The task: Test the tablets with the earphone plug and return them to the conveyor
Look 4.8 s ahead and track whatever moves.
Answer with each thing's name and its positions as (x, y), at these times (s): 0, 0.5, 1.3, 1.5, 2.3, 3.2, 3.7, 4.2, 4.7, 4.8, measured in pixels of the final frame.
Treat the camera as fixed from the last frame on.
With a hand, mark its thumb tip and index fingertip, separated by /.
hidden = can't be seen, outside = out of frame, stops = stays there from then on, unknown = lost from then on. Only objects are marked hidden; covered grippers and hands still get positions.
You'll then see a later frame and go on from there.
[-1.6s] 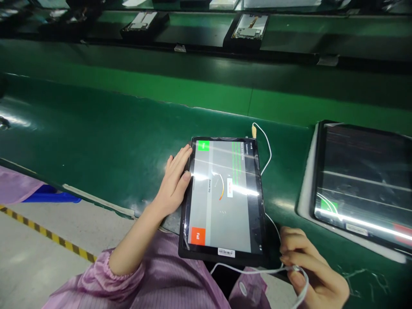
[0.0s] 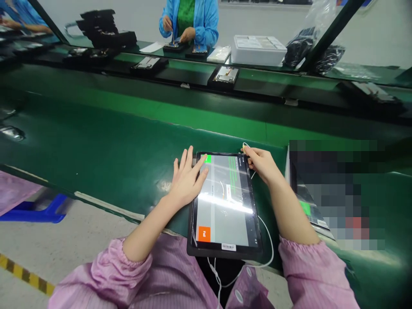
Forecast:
tablet on a black tray: (225, 203) (225, 203) (224, 203) (224, 203) (220, 205) (224, 185) (234, 213) (206, 210) (213, 235) (211, 237)
white earphones with yellowish plug: (267, 228) (267, 229) (267, 229) (267, 229) (268, 233) (263, 240) (269, 117) (257, 262) (264, 245) (266, 244)
left hand: (207, 169)/(206, 156) (217, 243)/(195, 192) (219, 190)/(212, 163) (217, 242)/(198, 191) (207, 259)/(186, 197) (202, 238)/(162, 202) (221, 279)/(187, 195) (178, 195)/(190, 188) (185, 226)/(193, 211) (186, 230)/(193, 214)
right hand: (239, 144)/(241, 153) (236, 151)/(241, 153) (239, 147)/(239, 153) (237, 145)/(240, 154) (251, 177)/(239, 189) (265, 186)/(255, 167) (272, 188)/(268, 169) (245, 199)/(238, 187) (253, 160)/(240, 161) (250, 163)/(242, 165)

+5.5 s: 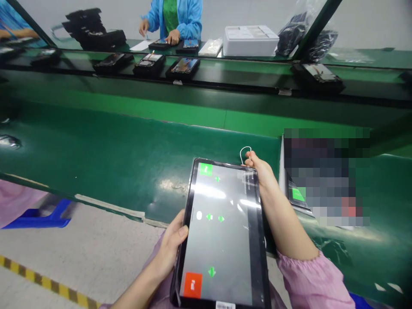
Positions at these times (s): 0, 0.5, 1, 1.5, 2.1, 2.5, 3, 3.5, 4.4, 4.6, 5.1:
tablet on a black tray: (222, 230) (219, 222) (222, 163) (262, 104) (273, 112) stops
black tablet with dark screen: (320, 179) (320, 179) (320, 179) (320, 179) (297, 193) (233, 200) (230, 199) (233, 200) (232, 197) (230, 197) (235, 202)
white earphones with yellowish plug: (245, 150) (273, 239) hidden hidden outside (325, 251) (362, 278) (295, 239) (290, 188) (289, 184) (290, 240)
white foam pad: hidden hidden (312, 210) (312, 222) (314, 237) hidden hidden hidden hidden hidden hidden
left hand: (190, 222)/(200, 209) (196, 215)/(202, 207) (200, 151)/(203, 158) (250, 86)/(253, 95) (271, 186)/(264, 172) (213, 210)/(204, 187) (223, 252)/(200, 192) (229, 254)/(203, 196) (224, 244)/(202, 195) (222, 242)/(201, 194) (208, 212)/(204, 184)
right hand: (245, 145)/(246, 154) (225, 173)/(217, 177) unknown

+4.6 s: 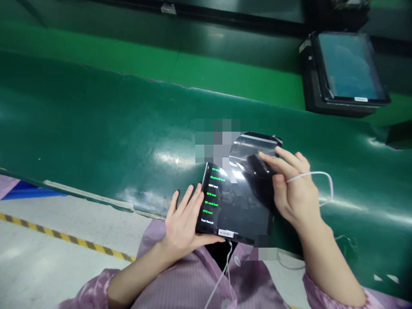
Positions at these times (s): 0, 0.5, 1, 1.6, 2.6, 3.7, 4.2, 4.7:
black tablet with dark screen: (239, 189) (245, 196) (245, 196) (245, 196) (245, 196) (251, 204) (285, 256) (279, 259)
white earphones with yellowish plug: (330, 185) (309, 240) (305, 240) (309, 243) (309, 244) (309, 254) (400, 235) (363, 244)
left hand: (227, 240)/(204, 189) (212, 210)/(209, 177) (216, 196)/(217, 166) (211, 191)/(218, 176) (217, 206)/(230, 191) (215, 189)/(217, 170) (233, 207)/(229, 189) (247, 204)/(233, 201)
right hand: (269, 173)/(256, 158) (336, 170)/(310, 166) (327, 163)/(297, 164) (372, 175)/(342, 175) outside/(371, 193) (306, 192)/(278, 185) (368, 218)/(347, 202) (314, 197)/(294, 188)

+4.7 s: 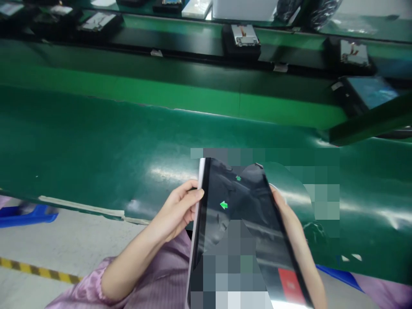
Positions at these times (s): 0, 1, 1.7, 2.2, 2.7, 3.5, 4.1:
black tablet with dark screen: (245, 240) (215, 193) (211, 196) (213, 192) stops
white earphones with yellowish plug: (303, 217) (284, 238) (280, 239) (278, 211) (278, 203) stops
left hand: (208, 190)/(204, 193) (189, 173)/(195, 170) (182, 212)/(191, 192) (211, 235)/(181, 191) stops
right hand: (269, 186)/(260, 183) (342, 193)/(326, 188) (318, 194)/(321, 198) (251, 133)/(257, 136) (236, 129)/(243, 133) (230, 138)/(240, 140) (230, 135)/(239, 139)

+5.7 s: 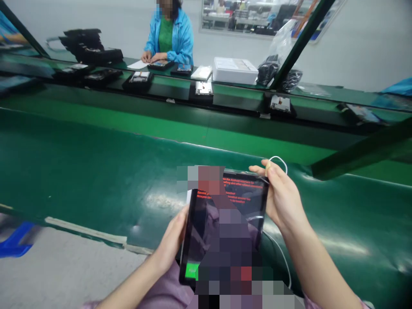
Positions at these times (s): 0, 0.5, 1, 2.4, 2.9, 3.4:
black tablet with dark screen: (223, 230) (247, 232) (227, 212) (227, 213) (219, 215) (218, 218)
white earphones with yellowish plug: (280, 249) hidden outside outside outside hidden
left hand: (182, 218)/(196, 207) (182, 227)/(193, 216) (187, 218)/(197, 210) (178, 218)/(188, 210) unknown

